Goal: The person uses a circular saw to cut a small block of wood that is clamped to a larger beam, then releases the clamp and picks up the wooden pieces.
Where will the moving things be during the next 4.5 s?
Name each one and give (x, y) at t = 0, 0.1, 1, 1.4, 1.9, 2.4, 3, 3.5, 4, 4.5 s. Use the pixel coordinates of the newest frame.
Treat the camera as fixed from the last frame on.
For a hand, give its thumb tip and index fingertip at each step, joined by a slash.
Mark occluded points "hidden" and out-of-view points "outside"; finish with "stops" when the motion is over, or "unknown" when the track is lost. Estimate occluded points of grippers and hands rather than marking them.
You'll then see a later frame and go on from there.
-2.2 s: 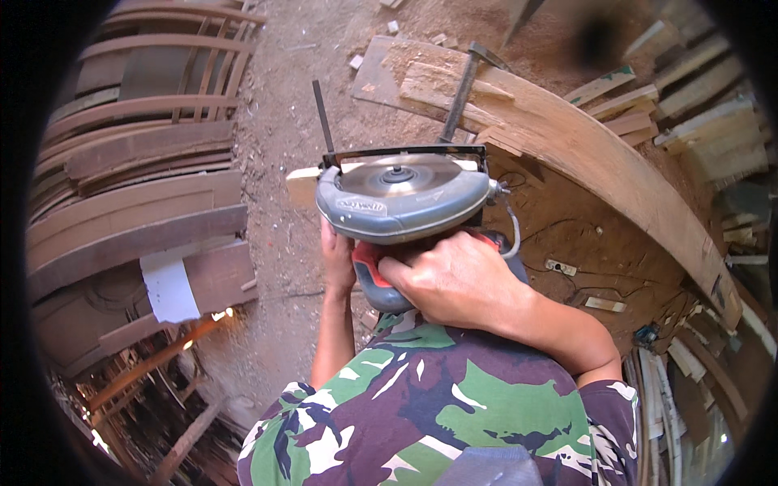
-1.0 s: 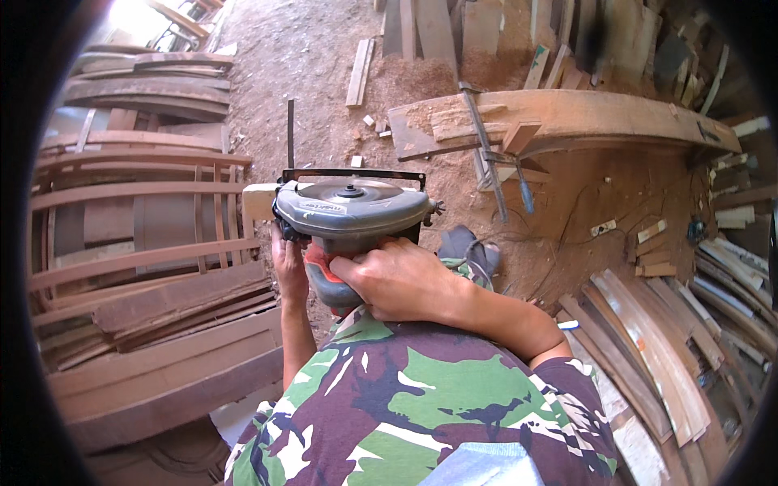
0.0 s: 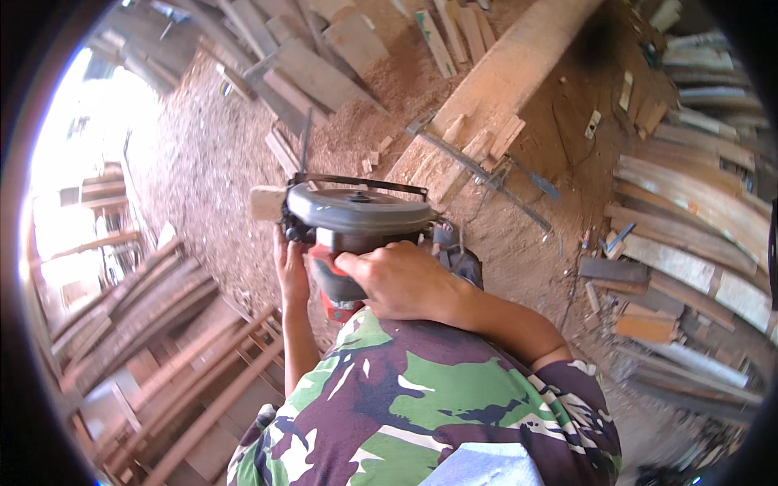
red and grey circular saw: (356, 228) (381, 204) (446, 170) (455, 160) (455, 162) (456, 154) (460, 147) (464, 143) (468, 138) (471, 132)
left hand: (296, 238)/(281, 219) (315, 193)/(304, 168) (459, 123)/(479, 114) (464, 118)/(483, 111) (461, 119)/(482, 113) (472, 105)/(487, 104) (476, 98)/(494, 95) (477, 95)/(496, 92) (482, 90)/(496, 87) (489, 87)/(503, 84)
right hand: (366, 293)/(352, 266) (377, 271)/(368, 234) (413, 155)/(434, 162) (422, 147)/(442, 155) (419, 150)/(440, 154) (427, 141)/(440, 141) (434, 134)/(445, 135) (439, 128)/(451, 129) (441, 122)/(456, 124) (442, 113)/(461, 114)

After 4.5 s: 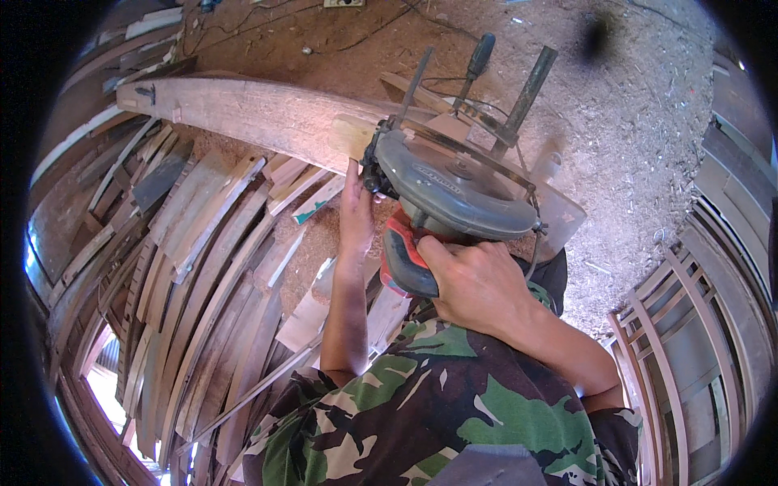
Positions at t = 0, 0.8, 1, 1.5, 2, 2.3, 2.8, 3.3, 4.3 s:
red and grey circular saw: (447, 204) (375, 172) (335, 141) (401, 280) (633, 390) (682, 373) (759, 202) hidden (209, 12)
left hand: (369, 178)/(355, 154) (314, 159)/(327, 142) (269, 147)/(282, 129) (326, 257)/(311, 235) (557, 280)/(517, 257) (623, 265)/(592, 233) (653, 100)/(582, 52) outside (457, 151)/(443, 186)
right hand: (444, 280)/(439, 259) (355, 233)/(350, 210) (296, 199)/(279, 170) (427, 345)/(405, 321) (638, 367)/(633, 362) (679, 352)/(685, 339) (752, 224)/(756, 196) unknown

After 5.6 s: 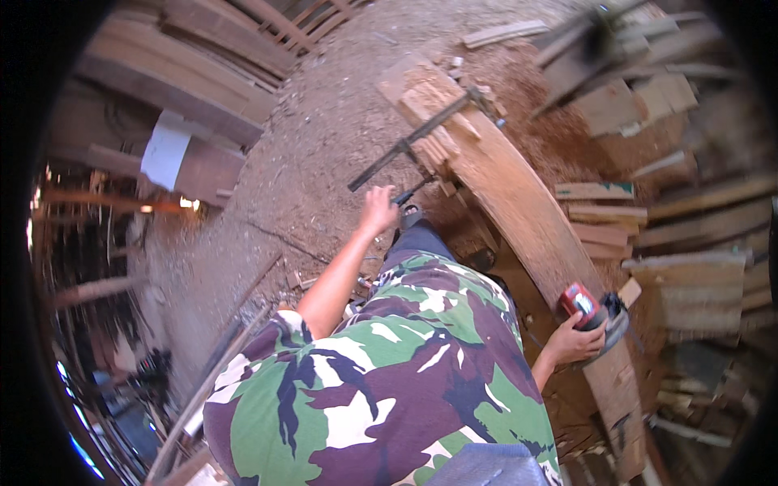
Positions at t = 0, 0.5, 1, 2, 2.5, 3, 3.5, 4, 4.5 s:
red and grey circular saw: (596, 316) (552, 275) stops
short wooden plank with slotted end: (436, 151) (436, 151) (431, 163) (431, 164) (431, 165) (432, 164) (434, 163) (439, 167) (508, 167)
left hand: (392, 206)/(391, 188) (424, 220)/(417, 216) (427, 218)/(416, 216) (420, 207)/(417, 202) (424, 207)/(418, 199) (429, 201)/(426, 195) (439, 188)/(430, 190) stops
right hand: (583, 307)/(605, 313) (439, 160)/(448, 135) (436, 161)/(445, 148) (434, 157)/(438, 140) (438, 162)/(441, 137) (439, 162)/(442, 137) (438, 162)/(442, 137) (447, 168)/(453, 148) (536, 224)/(552, 204)

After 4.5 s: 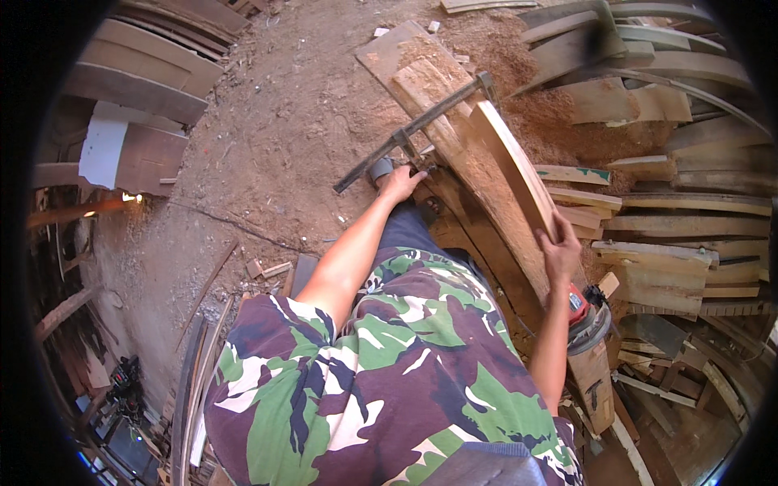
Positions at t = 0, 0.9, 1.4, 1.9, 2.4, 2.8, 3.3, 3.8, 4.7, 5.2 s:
short wooden plank with slotted end: (515, 170) (511, 188) (465, 182) (475, 196) (466, 187) (450, 166) (453, 166) (449, 165) (447, 170) (451, 163)
left hand: (426, 174)/(414, 174) (428, 176)/(414, 180) (428, 176)/(415, 179) (429, 178)/(416, 184) (428, 177)/(425, 180) (423, 182)/(420, 180) (405, 205)/(405, 184) (399, 202)/(397, 186) (407, 202)/(400, 209) (411, 207)/(400, 212)
right hand: (539, 233)/(556, 215) (514, 202)/(528, 191) (470, 193)/(486, 185) (483, 212)/(501, 207) (473, 205)/(490, 197) (451, 176)/(468, 171) (453, 178)/(469, 166) (449, 176)/(469, 163) (444, 177)/(459, 164) (418, 113)/(424, 81)

